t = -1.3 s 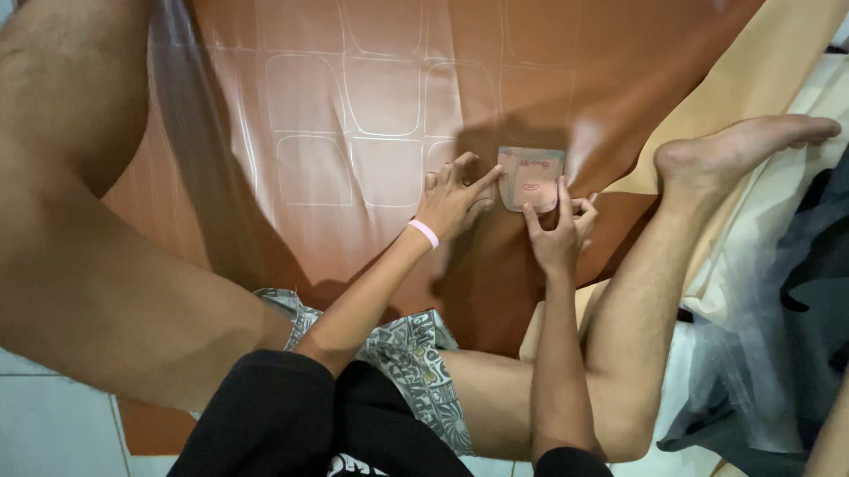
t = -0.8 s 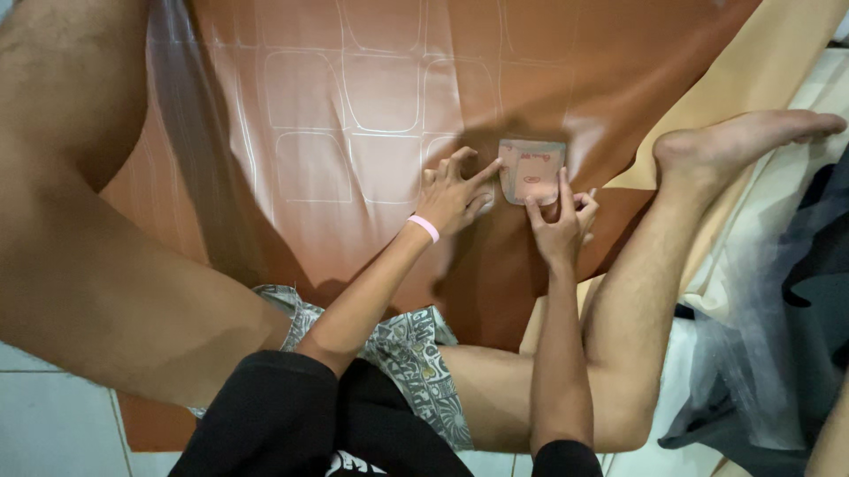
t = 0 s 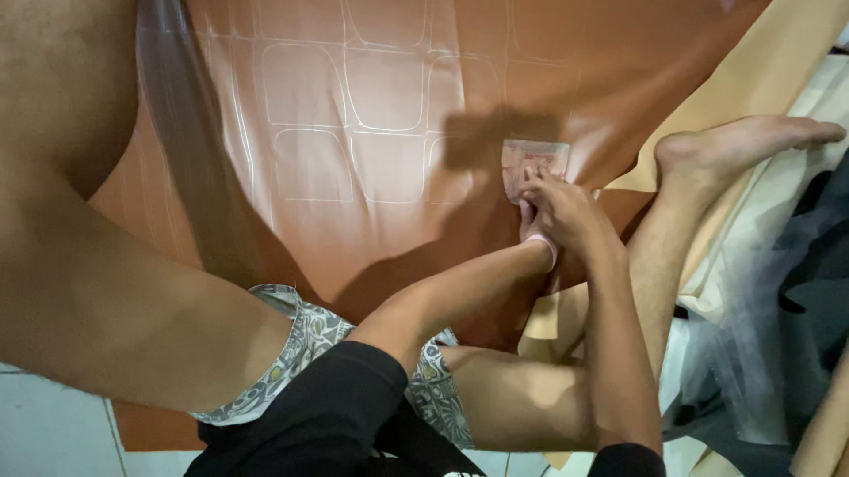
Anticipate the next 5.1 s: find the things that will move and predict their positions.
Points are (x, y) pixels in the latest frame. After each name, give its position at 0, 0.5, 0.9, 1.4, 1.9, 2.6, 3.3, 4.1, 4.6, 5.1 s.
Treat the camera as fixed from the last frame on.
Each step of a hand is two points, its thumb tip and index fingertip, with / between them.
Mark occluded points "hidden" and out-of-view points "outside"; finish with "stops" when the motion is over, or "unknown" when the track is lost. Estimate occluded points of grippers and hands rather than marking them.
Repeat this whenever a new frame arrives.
small pink and translucent pattern template: (535, 168) (521, 168) (533, 167) (542, 172) (541, 171) (357, 243) (340, 220) (333, 219) stops
thin marking pen: hidden hidden (575, 147) (591, 203) (592, 199) hidden hidden hidden hidden hidden
left hand: (514, 188)/(534, 162) (556, 226)/(552, 200) (554, 205)/(565, 169) (533, 178)/(546, 170) (526, 174)/(536, 173) (323, 348)/(297, 307) (226, 398)/(199, 387) (195, 397)/(185, 399) (203, 259)/(200, 253) (276, 234)/(284, 210)
right hand: (542, 199)/(527, 190) (526, 159)/(518, 138) (584, 155)/(571, 137) (581, 217)/(571, 201) (582, 214)/(567, 199) (395, 258)/(415, 210) (347, 251)/(367, 210) (350, 251)/(367, 212) stops

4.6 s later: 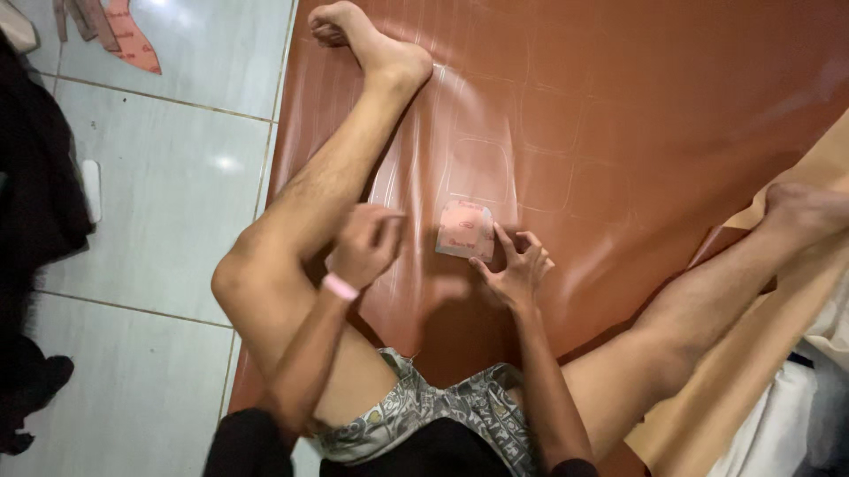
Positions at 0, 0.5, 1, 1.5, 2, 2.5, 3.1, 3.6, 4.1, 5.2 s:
small pink and translucent pattern template: (464, 229) (465, 229) (465, 230) (465, 230) (469, 229) (471, 223) (470, 228) (474, 232) (474, 232) (535, 246)
left hand: (394, 224)/(395, 218) (420, 232)/(434, 211) (405, 230)/(426, 203) (407, 238)/(439, 215) (440, 239)/(439, 215) (457, 243)/(472, 217) (476, 243)/(482, 226) (473, 238)/(481, 215) (470, 232)/(476, 229) (486, 258)/(491, 231)
right hand: (473, 261)/(499, 228) (474, 259)/(498, 227) (476, 260)/(498, 228) (477, 259)/(498, 228) (477, 260)/(500, 227) (463, 243)/(449, 235) (466, 215)/(460, 200) (499, 284)/(491, 271) (501, 277)/(487, 268) (538, 272)/(567, 253)

